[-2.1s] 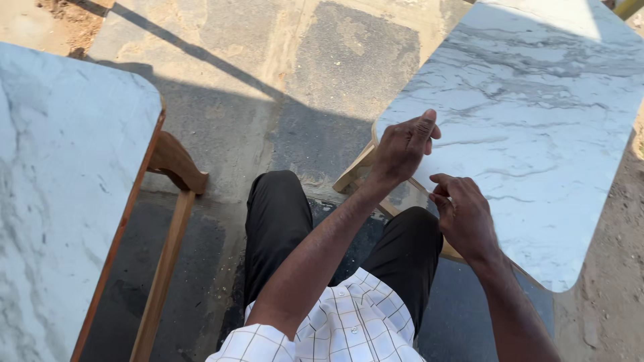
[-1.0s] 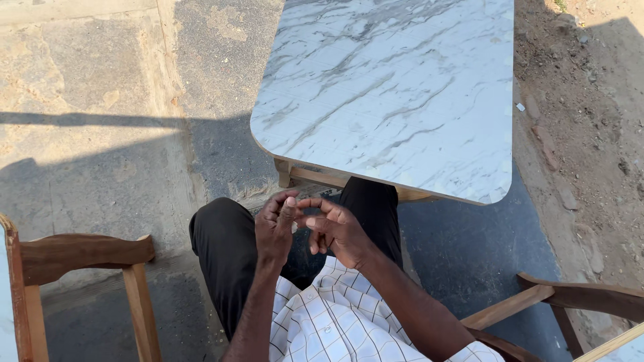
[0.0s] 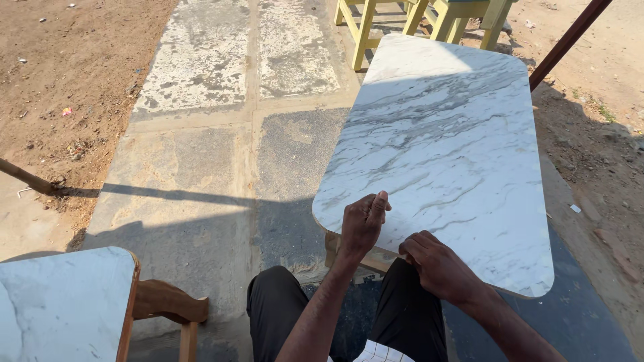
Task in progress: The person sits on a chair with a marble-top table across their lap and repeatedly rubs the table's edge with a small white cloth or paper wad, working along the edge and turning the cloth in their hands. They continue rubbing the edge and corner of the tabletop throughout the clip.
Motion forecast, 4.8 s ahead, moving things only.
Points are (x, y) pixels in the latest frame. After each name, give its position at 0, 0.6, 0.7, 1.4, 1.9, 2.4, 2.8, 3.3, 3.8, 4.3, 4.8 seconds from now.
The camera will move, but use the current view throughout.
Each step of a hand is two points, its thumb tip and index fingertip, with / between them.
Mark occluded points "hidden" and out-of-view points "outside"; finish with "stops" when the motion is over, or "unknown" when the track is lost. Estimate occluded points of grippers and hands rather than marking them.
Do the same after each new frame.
marble-top wooden table: (443, 141) (443, 141) (443, 141) (443, 141) (443, 141) (443, 141) (443, 141) (443, 141) (443, 141) (443, 141) (436, 152)
small white wad: hidden hidden hidden (360, 223) (362, 308) hidden hidden hidden hidden (357, 271) (347, 276)
left hand: (385, 193)/(388, 211) (383, 196)/(388, 213) (382, 197)/(387, 214) (357, 223)/(367, 207) (370, 285)/(373, 281) (392, 202)/(397, 200) (389, 204)/(394, 205) (391, 207)/(395, 208) (386, 205)/(394, 209) (357, 286)/(364, 253) (338, 240)/(351, 254)
right hand: (417, 262)/(407, 255) (414, 254)/(397, 241) (412, 255)/(397, 236) (407, 289)/(401, 280) (401, 298)/(401, 284) (441, 280)/(431, 261) (443, 275)/(433, 263) (444, 264)/(436, 242) (442, 279)/(437, 258) (382, 329)/(375, 315) (550, 292)/(558, 285)

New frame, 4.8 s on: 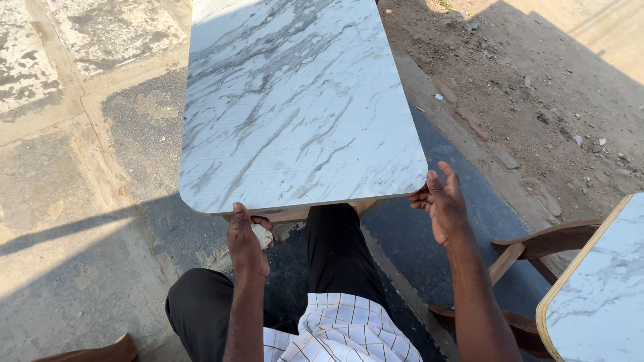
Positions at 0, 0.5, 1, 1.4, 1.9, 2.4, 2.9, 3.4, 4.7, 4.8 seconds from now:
marble-top wooden table: (294, 75) (262, 93) (221, 107) stops
small white wad: (261, 236) (169, 227) (178, 204) (194, 169) (202, 171) (202, 177) (203, 174) (176, 232) (241, 183) (240, 183)
left hand: (236, 206)/(257, 214) (152, 191)/(169, 203) (150, 167)/(183, 183) (202, 156)/(204, 145) (208, 159)/(213, 152) (209, 163)/(213, 156) (209, 157)/(212, 151) (163, 268)/(186, 199) (255, 166)/(260, 167) (255, 167)/(260, 168)
right hand: (430, 175)/(436, 165) (362, 202)/(378, 185) (299, 234)/(290, 205) (288, 221)/(275, 206) (292, 217)/(281, 208) (297, 227)/(282, 214) (296, 240)/(289, 235) (262, 291)/(251, 279) (328, 225)/(312, 205) (324, 231)/(308, 211)

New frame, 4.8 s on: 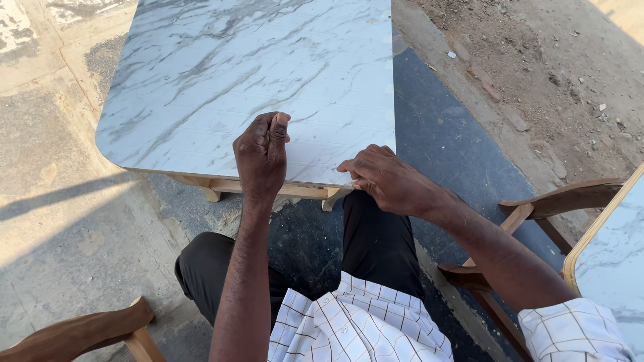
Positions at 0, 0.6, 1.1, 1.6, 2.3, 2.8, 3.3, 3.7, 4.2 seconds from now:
small white wad: (268, 134) (267, 133) (311, 183) (284, 141) (287, 140) (287, 138) (286, 136) (286, 134) hidden
left hand: (284, 117)/(286, 120) (268, 135)/(261, 99) (309, 170)/(311, 150) (301, 118)/(299, 118) (303, 117)/(304, 118) (303, 113)/(302, 114) stops
right hand: (354, 186)/(339, 165) (327, 225)/(318, 210) (389, 183)/(387, 158) (383, 185)/(378, 167) (382, 172)/(374, 160) (386, 172)/(376, 152) (386, 182)/(373, 162) (385, 186)/(370, 165) (386, 185)/(368, 164)

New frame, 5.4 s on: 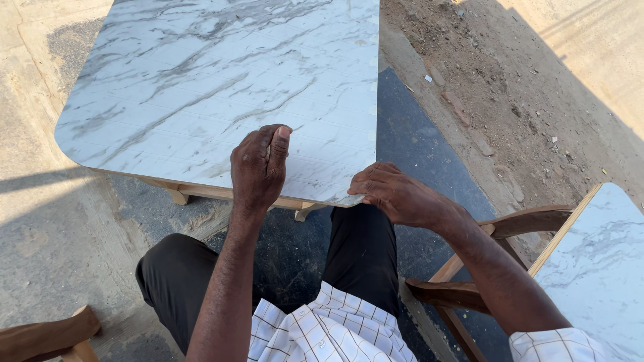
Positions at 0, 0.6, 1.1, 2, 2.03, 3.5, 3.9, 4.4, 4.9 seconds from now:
small white wad: (268, 153) (269, 154) (271, 153) hidden hidden (171, 134) stops
left hand: (285, 128)/(287, 128) (286, 130)/(287, 131) (289, 131)/(289, 132) (295, 238)/(295, 232) (287, 233)/(288, 227) (148, 115)/(148, 93) (151, 117)/(159, 102) (153, 115)/(159, 102) (151, 112)/(157, 97)
right hand: (367, 205)/(353, 191) (366, 197)/(354, 185) (367, 216)/(365, 200) (316, 265)/(306, 248) (333, 249)/(329, 233) (254, 198)/(225, 200) (247, 201)/(224, 204) (255, 190)/(238, 197) (265, 216)/(236, 194)

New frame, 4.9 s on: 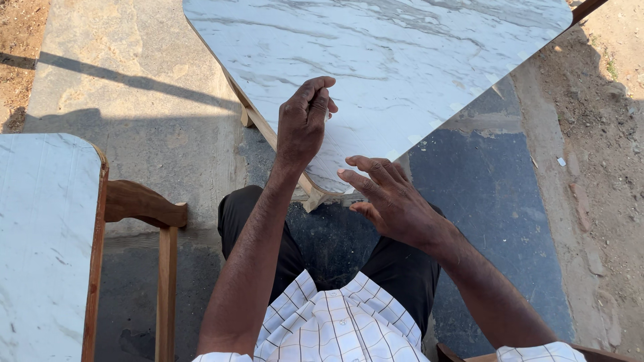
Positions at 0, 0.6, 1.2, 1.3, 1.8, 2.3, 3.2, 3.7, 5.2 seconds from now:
small white wad: (326, 114) (343, 148) (330, 150) hidden hidden hidden hidden hidden (356, 149)
left hand: (324, 89)/(332, 80) (328, 159)/(355, 112) (325, 123)/(339, 131) (327, 115)/(342, 126) (322, 113)/(341, 125) (326, 115)/(342, 125) (327, 117)/(343, 125) (331, 122)/(345, 129) (363, 130)/(363, 112)
right hand: (360, 211)/(350, 181) (357, 212)/(347, 185) (372, 179)/(358, 165) (371, 179)/(360, 170) (366, 176)/(363, 163) (365, 182)/(358, 162) (364, 187)/(358, 171) (370, 182)/(357, 173) (398, 170)/(397, 145)

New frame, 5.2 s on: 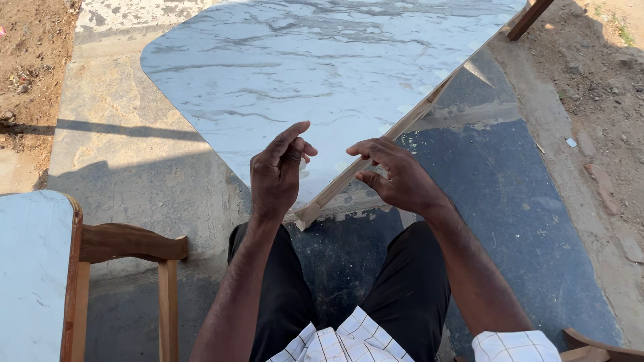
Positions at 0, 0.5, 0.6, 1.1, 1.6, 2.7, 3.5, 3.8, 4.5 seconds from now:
small white wad: (301, 163) (281, 162) (282, 161) (281, 154) (279, 161) (313, 148) (313, 152) (310, 156) (302, 157)
left hand: (302, 144)/(303, 125) (278, 134)/(281, 155) (279, 137)/(282, 139) (297, 138)/(295, 134) (296, 143)/(295, 137) (307, 124)/(304, 112) (293, 125)/(316, 135) (293, 129)/(312, 135) (291, 138)/(297, 131)
right hand: (355, 177)/(350, 151) (344, 170)/(330, 149) (344, 171)/(332, 155) (358, 165)/(345, 163) (350, 170)/(339, 163) (369, 150)/(349, 137) (367, 141)/(346, 135) (368, 136)/(352, 134) (375, 170)/(372, 169)

